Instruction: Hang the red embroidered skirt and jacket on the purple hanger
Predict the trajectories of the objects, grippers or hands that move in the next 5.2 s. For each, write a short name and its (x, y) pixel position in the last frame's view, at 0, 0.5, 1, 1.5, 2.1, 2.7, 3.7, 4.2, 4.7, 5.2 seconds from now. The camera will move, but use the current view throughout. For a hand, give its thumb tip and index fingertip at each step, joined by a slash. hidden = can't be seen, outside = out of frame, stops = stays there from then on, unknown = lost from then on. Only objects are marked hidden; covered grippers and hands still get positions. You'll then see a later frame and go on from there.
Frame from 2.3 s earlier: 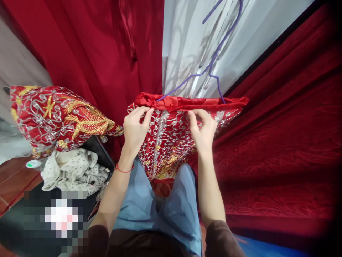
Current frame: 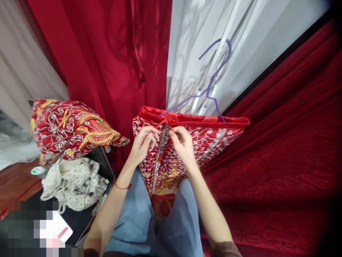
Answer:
red embroidered skirt: (172, 151) (172, 151) (174, 154) (171, 154) (173, 151) (174, 150) (178, 147) (179, 148) (179, 148) (178, 150)
left hand: (153, 134)/(161, 133) (147, 116)/(149, 114) (173, 142)/(171, 134) (164, 128)/(163, 129) (147, 117)/(147, 117) (140, 122)/(141, 116) (154, 114)/(147, 110) (166, 116)/(161, 111) (159, 122)/(163, 122) (158, 125)/(153, 115)
right hand: (171, 130)/(170, 135) (175, 136)/(169, 138) (174, 135)/(167, 134) (171, 130)/(169, 128) (193, 120)/(191, 119) (199, 129)/(198, 126) (231, 135)/(244, 122) (226, 131)/(233, 124) (226, 131)/(230, 123) (206, 130)/(210, 123)

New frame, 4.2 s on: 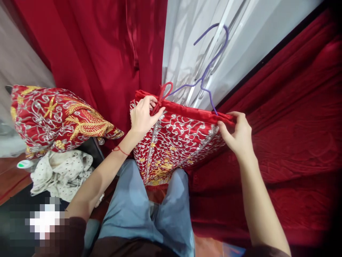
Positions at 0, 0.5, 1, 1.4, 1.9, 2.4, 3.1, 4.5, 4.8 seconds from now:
red embroidered skirt: (174, 139) (174, 140) (173, 141) (167, 146) (171, 144) (169, 144) (167, 147) (174, 140) (174, 140)
red and gold embroidered jacket: (56, 118) (56, 118) (56, 118) (56, 118) (56, 118) (56, 118) (56, 118) (56, 118) (44, 117)
left hand: (161, 108)/(156, 102) (155, 113)/(158, 113) (154, 116)/(149, 106) (142, 117)/(140, 116) (146, 102)/(143, 101) (141, 104)/(139, 102) (158, 117)/(157, 108) (81, 137)/(98, 141) (58, 141)/(75, 138)
right hand: (219, 123)/(225, 116) (218, 123)/(223, 116) (200, 121)/(205, 115) (168, 121)/(166, 122) (173, 121)/(174, 122) (178, 122)/(180, 123) (174, 127)/(174, 131) (92, 147)/(94, 139) (64, 123)/(54, 115)

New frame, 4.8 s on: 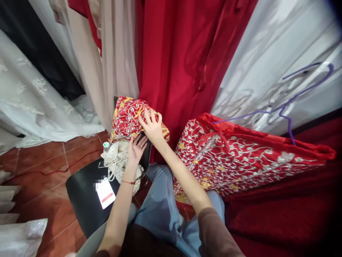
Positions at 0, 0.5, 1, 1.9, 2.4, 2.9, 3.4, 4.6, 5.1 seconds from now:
red embroidered skirt: (227, 158) (227, 158) (227, 158) (218, 167) (212, 165) (222, 170) (224, 166) (218, 167) (224, 169)
red and gold embroidered jacket: (134, 118) (134, 106) (170, 139) (166, 141) (184, 150) (181, 149) (179, 132) (182, 136) (214, 122)
purple hanger: (282, 108) (282, 108) (282, 108) (282, 108) (282, 108) (282, 108) (282, 108) (282, 108) (293, 111)
left hand: (132, 135)/(140, 135) (137, 107)/(138, 105) (167, 128)/(161, 121) (186, 104)/(180, 104) (224, 123)/(209, 123) (252, 126)/(239, 120) (190, 105)/(190, 103) (181, 122)/(169, 121) (209, 135)/(196, 140)
right hand: (143, 124)/(137, 117) (156, 124)/(158, 112) (191, 125)/(188, 127) (199, 139)/(206, 135) (296, 126)/(291, 133) (255, 139)/(263, 142) (256, 134)/(259, 141) (268, 126)/(269, 133) (312, 133)/(308, 146)

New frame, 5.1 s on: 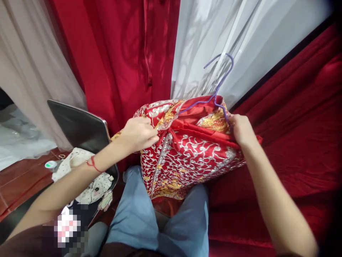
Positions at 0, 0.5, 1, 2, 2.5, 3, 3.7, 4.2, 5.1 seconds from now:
red embroidered skirt: (184, 157) (182, 155) (182, 151) (183, 154) (180, 155) (179, 157) (180, 157) (182, 153) (189, 165)
red and gold embroidered jacket: (158, 116) (148, 123) (143, 107) (153, 127) (150, 126) (148, 125) (148, 132) (150, 130) (158, 126)
purple hanger: (215, 97) (209, 96) (208, 96) stops
left hand: (154, 130)/(144, 138) (146, 141)/(140, 138) (121, 115)/(124, 113) (143, 151)/(141, 153) (124, 148)/(124, 146) (133, 152)/(132, 154) (120, 171)/(116, 176) (157, 144)/(147, 139) (215, 120)/(214, 110)
right hand: (228, 113)/(228, 124) (210, 115)/(217, 132) (207, 116)/(214, 132) (206, 118)/(216, 133) (205, 119)/(217, 134) (204, 119)/(216, 135) (206, 119)/(217, 134) (204, 118)/(212, 135) (202, 124)/(203, 128)

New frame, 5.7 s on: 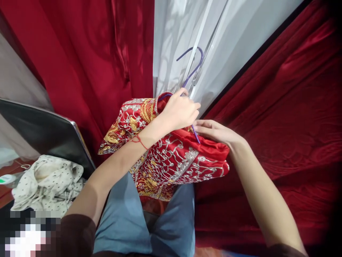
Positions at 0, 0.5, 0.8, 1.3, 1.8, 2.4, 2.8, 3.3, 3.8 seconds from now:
red embroidered skirt: (174, 158) (172, 157) (174, 159) (174, 161) (173, 162) (173, 159) (165, 164) (170, 158) (160, 165)
red and gold embroidered jacket: (139, 121) (137, 120) (140, 120) (139, 121) (140, 120) (144, 120) (151, 122) (146, 119) (150, 125)
left hand: (196, 108)/(195, 112) (199, 108)/(193, 111) (202, 105)/(196, 110) (202, 106)/(195, 110) (203, 104)/(195, 110) (206, 122)/(195, 115) (199, 114)/(195, 110) (197, 118)/(195, 114) (197, 111)/(195, 111)
right hand: (190, 126)/(190, 130) (197, 111)/(195, 116) (203, 111)/(202, 118) (186, 121)/(190, 120) (225, 129)/(222, 129) (235, 144)/(248, 149) (190, 147)/(187, 145) (205, 158)/(206, 160) (183, 160)/(184, 156)

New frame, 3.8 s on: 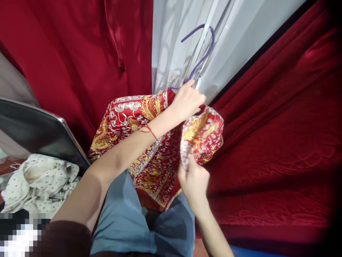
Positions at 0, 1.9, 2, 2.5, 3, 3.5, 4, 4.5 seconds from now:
red embroidered skirt: (160, 164) (160, 175) stops
red and gold embroidered jacket: (150, 121) (167, 139) (167, 134) (169, 137) (177, 133) (168, 133) (171, 136) (168, 137)
left hand: (200, 106)/(199, 105) (163, 105)/(159, 123) (163, 128)/(159, 138) (159, 141)/(151, 148) (170, 138)/(165, 146) (137, 167)/(138, 169) (144, 173)/(141, 172) (152, 182)/(151, 181)
right hand: (185, 159)/(185, 154) (196, 121)/(189, 125) (176, 137)/(173, 138) (173, 148)/(176, 152) (162, 153)/(160, 156) (161, 169)/(160, 174) (157, 177)/(157, 176) unknown

